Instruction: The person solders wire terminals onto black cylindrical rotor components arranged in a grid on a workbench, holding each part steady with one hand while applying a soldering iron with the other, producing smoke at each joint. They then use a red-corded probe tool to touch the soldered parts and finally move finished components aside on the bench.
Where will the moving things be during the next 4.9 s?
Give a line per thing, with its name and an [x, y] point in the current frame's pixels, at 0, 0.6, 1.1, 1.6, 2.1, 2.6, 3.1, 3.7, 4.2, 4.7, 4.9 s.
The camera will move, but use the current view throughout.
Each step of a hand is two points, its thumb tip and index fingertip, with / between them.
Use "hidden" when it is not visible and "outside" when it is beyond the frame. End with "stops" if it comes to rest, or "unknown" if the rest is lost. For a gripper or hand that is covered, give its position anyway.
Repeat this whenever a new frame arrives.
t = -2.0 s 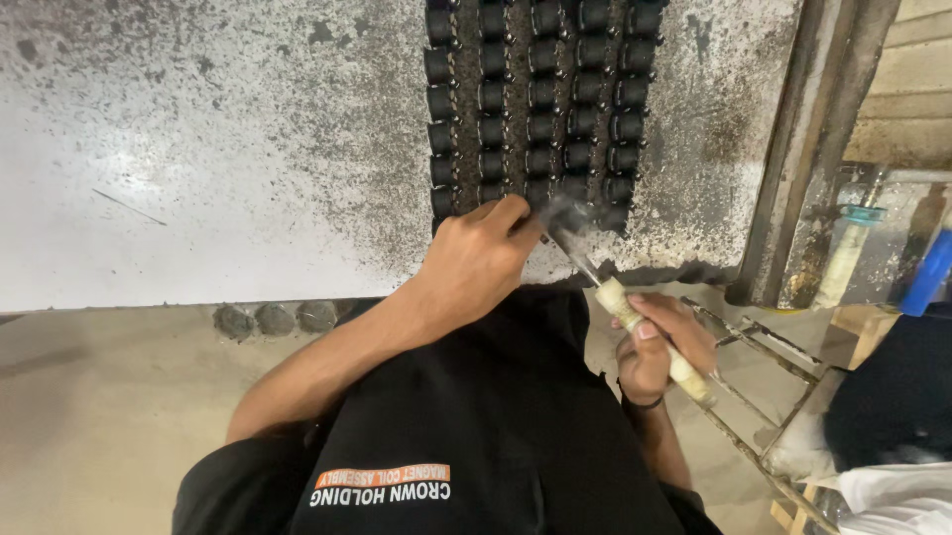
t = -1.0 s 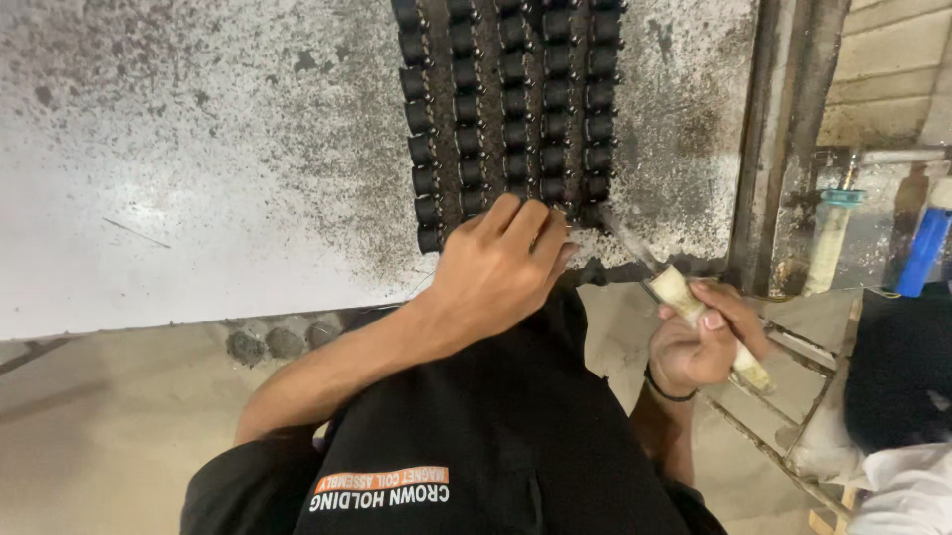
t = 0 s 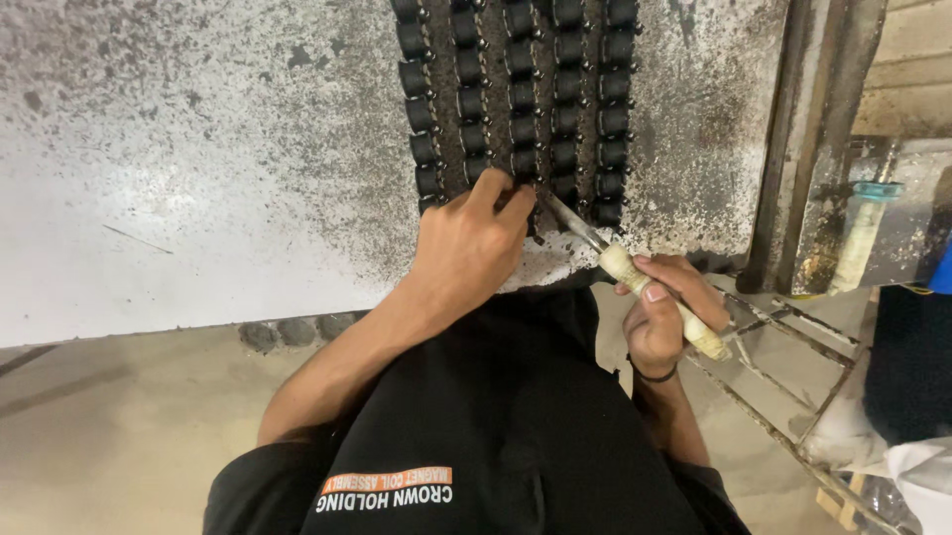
soldering iron with cream handle: [620, 266] [617, 259] [612, 263] [616, 264] [651, 250] [622, 231] [626, 223] [608, 232] [673, 216] [619, 197] [631, 181]
thin solder wire: hidden hidden hidden hidden [532, 210] hidden hidden hidden [551, 181] hidden hidden
left hand: [513, 220]/[526, 192] [506, 216]/[522, 187] [504, 226]/[516, 201] [503, 216]/[513, 193] [474, 246]/[496, 218] [509, 192]/[522, 169] [506, 192]/[510, 174] [498, 189]/[505, 172] [483, 216]/[509, 181] [496, 153]/[513, 132] [502, 151]/[505, 148]
right hand: [658, 290]/[645, 262] [661, 278]/[646, 254] [654, 288]/[644, 261] [652, 290]/[640, 260] [698, 277]/[687, 251] [659, 256]/[649, 227] [674, 239]/[657, 220] [658, 258]/[644, 227] [721, 242]/[705, 216] [663, 220]/[649, 192] [682, 193]/[660, 176]

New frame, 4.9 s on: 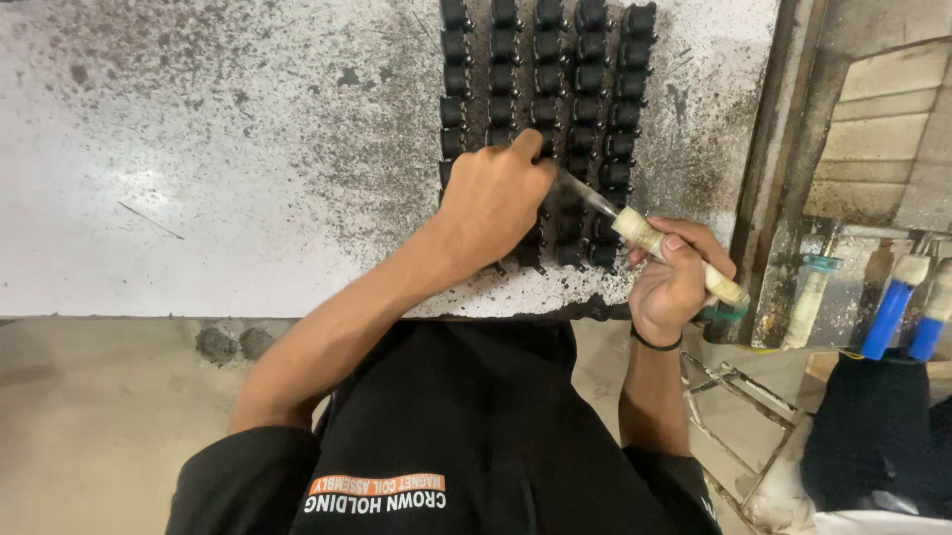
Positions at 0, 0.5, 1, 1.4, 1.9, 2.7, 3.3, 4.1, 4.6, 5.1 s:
soldering iron with cream handle: [634, 227] [633, 234] [620, 236] [644, 212] [638, 201] [637, 202] [655, 174] [644, 165] [642, 165] [684, 144]
thin solder wire: hidden hidden hidden [628, 99] hidden hidden [667, 23] [588, 79] [561, 98] [566, 85]
left hand: [527, 187]/[530, 184] [525, 188]/[533, 182] [527, 182]/[531, 173] [552, 145]/[582, 112] [537, 145]/[552, 141] [533, 157]/[543, 149] [572, 74]/[600, 56] [537, 122]/[542, 115] [538, 113]/[550, 104] [558, 103]/[584, 92]
right hand: [677, 243]/[659, 226] [669, 257]/[657, 236] [660, 257]/[648, 235] [686, 233]/[678, 217] [680, 216]/[666, 200] [683, 220]/[669, 201] [701, 192]/[686, 175] [693, 176]/[673, 163] [693, 177]/[674, 161] [735, 161]/[715, 142]

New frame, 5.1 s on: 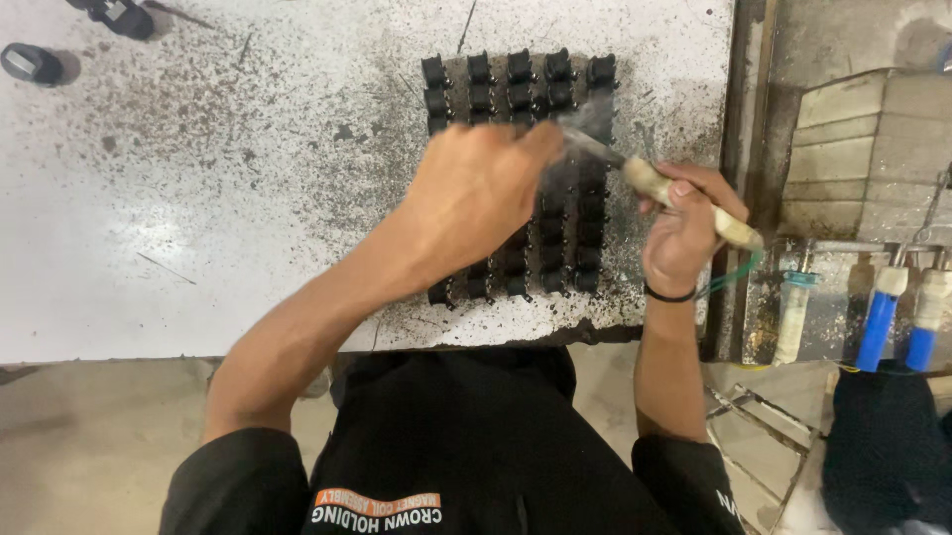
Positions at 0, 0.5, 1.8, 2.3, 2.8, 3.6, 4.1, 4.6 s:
soldering iron with cream handle: [643, 175] [615, 167] [621, 168] [611, 134] [608, 134] [601, 140] [630, 118] [608, 106]
thin solder wire: [532, 129] [536, 118] hidden [534, 78] hidden hidden hidden [531, 54]
left hand: [518, 147]/[541, 136] [505, 134]/[523, 123] [512, 123]/[520, 116] [507, 87]/[534, 63] [508, 92]/[512, 91] [504, 97]/[509, 99] [524, 42]/[542, 55] [507, 61]/[521, 58]
right hand: [689, 188]/[669, 172] [654, 178]/[639, 166] [676, 174]/[659, 162] [649, 144]/[636, 134] [647, 139]/[631, 130] [639, 146]/[624, 137] [674, 128]/[656, 112] [638, 116]/[628, 100]

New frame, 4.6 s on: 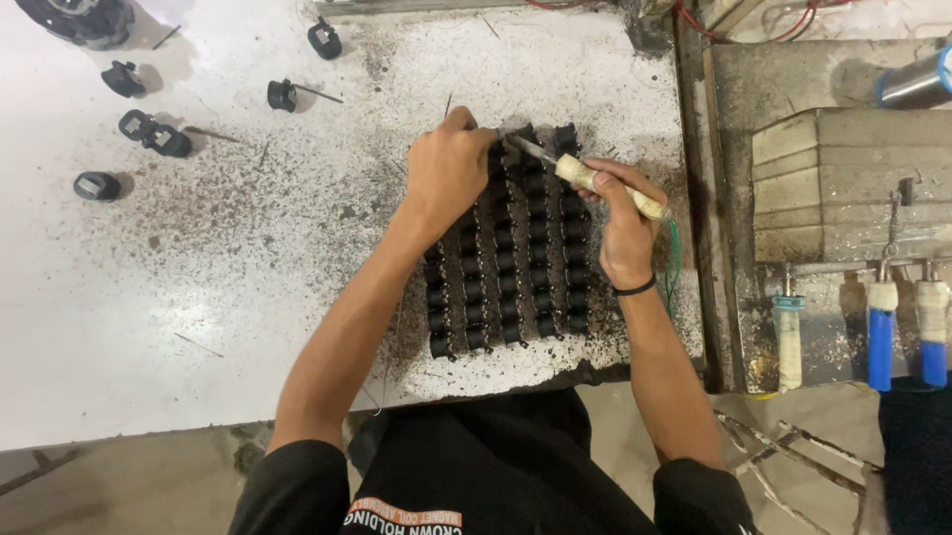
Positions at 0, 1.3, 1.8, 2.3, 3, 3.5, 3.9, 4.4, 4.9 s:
soldering iron with cream handle: [573, 171] [583, 172] [617, 161] [615, 163] [613, 166] [620, 160] [620, 160] [648, 180] [622, 189]
thin solder wire: [501, 137] hidden hidden hidden hidden hidden hidden hidden [553, 157]
left hand: [481, 145]/[494, 141] [488, 139]/[489, 132] [526, 110]/[540, 107] [533, 135]/[531, 134] [526, 142]/[525, 146] [532, 130]/[534, 131] [536, 133]/[535, 135] [524, 142]/[521, 140] [533, 167]/[544, 160]
right hand: [600, 176]/[590, 163] [622, 173]/[610, 161] [651, 167]/[640, 156] [646, 163]/[630, 155] [643, 163]/[630, 156] [652, 162]/[637, 153] [651, 163]/[639, 153] [683, 183]/[672, 172] [658, 194]/[643, 185]

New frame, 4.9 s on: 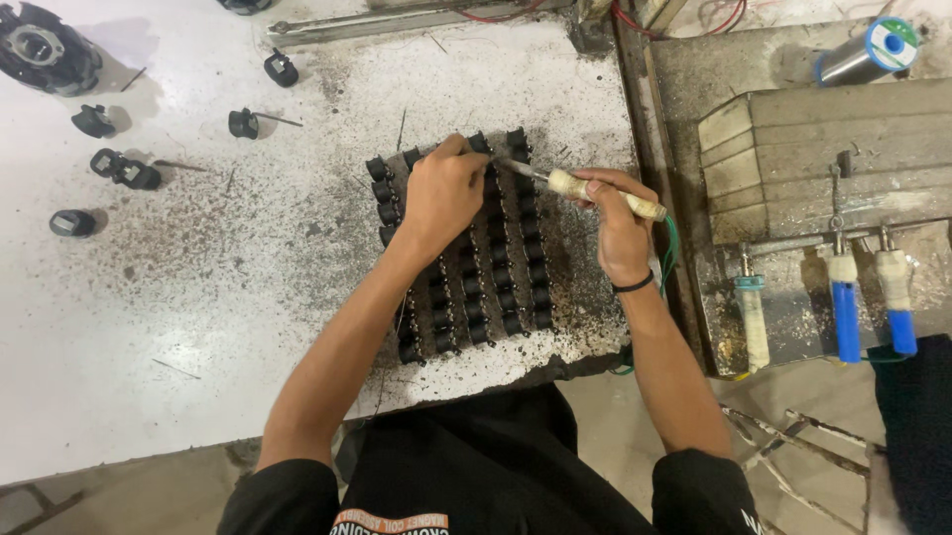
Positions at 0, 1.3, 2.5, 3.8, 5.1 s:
soldering iron with cream handle: [564, 183] [557, 189] [571, 205] [567, 207] [573, 234]
thin solder wire: [494, 158] hidden [495, 182] [495, 174] hidden
left hand: [477, 169]/[487, 162] [473, 166]/[480, 159] [476, 188]/[485, 182] [479, 187]/[481, 185] [482, 209]/[485, 211]
right hand: [597, 184]/[583, 177] [585, 185]/[573, 174] [602, 206]/[590, 196] [598, 212]/[586, 203] [607, 239]/[595, 228]

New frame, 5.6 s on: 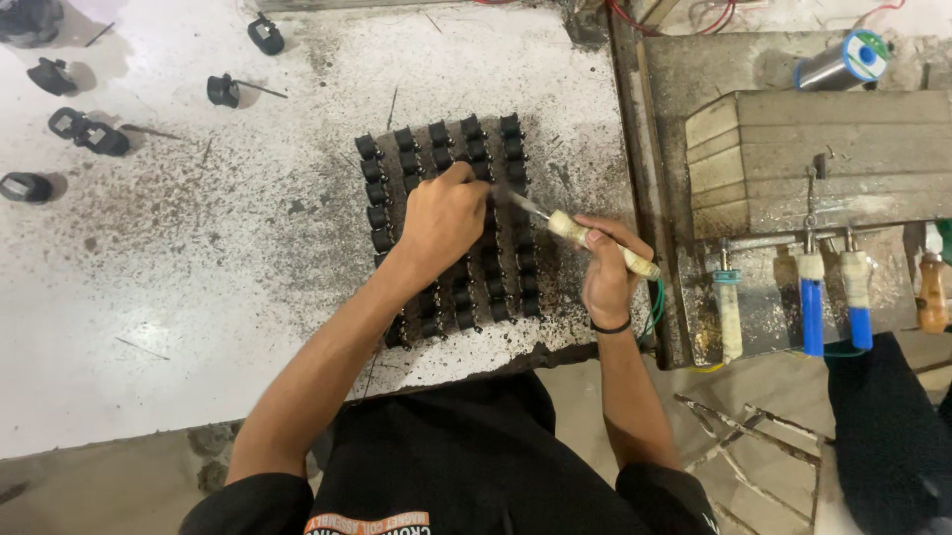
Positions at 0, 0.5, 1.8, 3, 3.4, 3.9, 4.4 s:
soldering iron with cream handle: [562, 224] [559, 225] [565, 254] [570, 276] [571, 268] [567, 276] [566, 276]
thin solder wire: hidden hidden [494, 212] [499, 233] hidden hidden hidden
left hand: [479, 196]/[481, 199] [480, 191]/[478, 193] [479, 223]/[487, 218] [479, 252]/[489, 236] stops
right hand: [596, 235]/[586, 222] [594, 238]/[581, 223] [604, 264]/[593, 252] [603, 292]/[593, 271] [610, 277]/[593, 263] [606, 292]/[594, 271] [602, 296]/[593, 273]

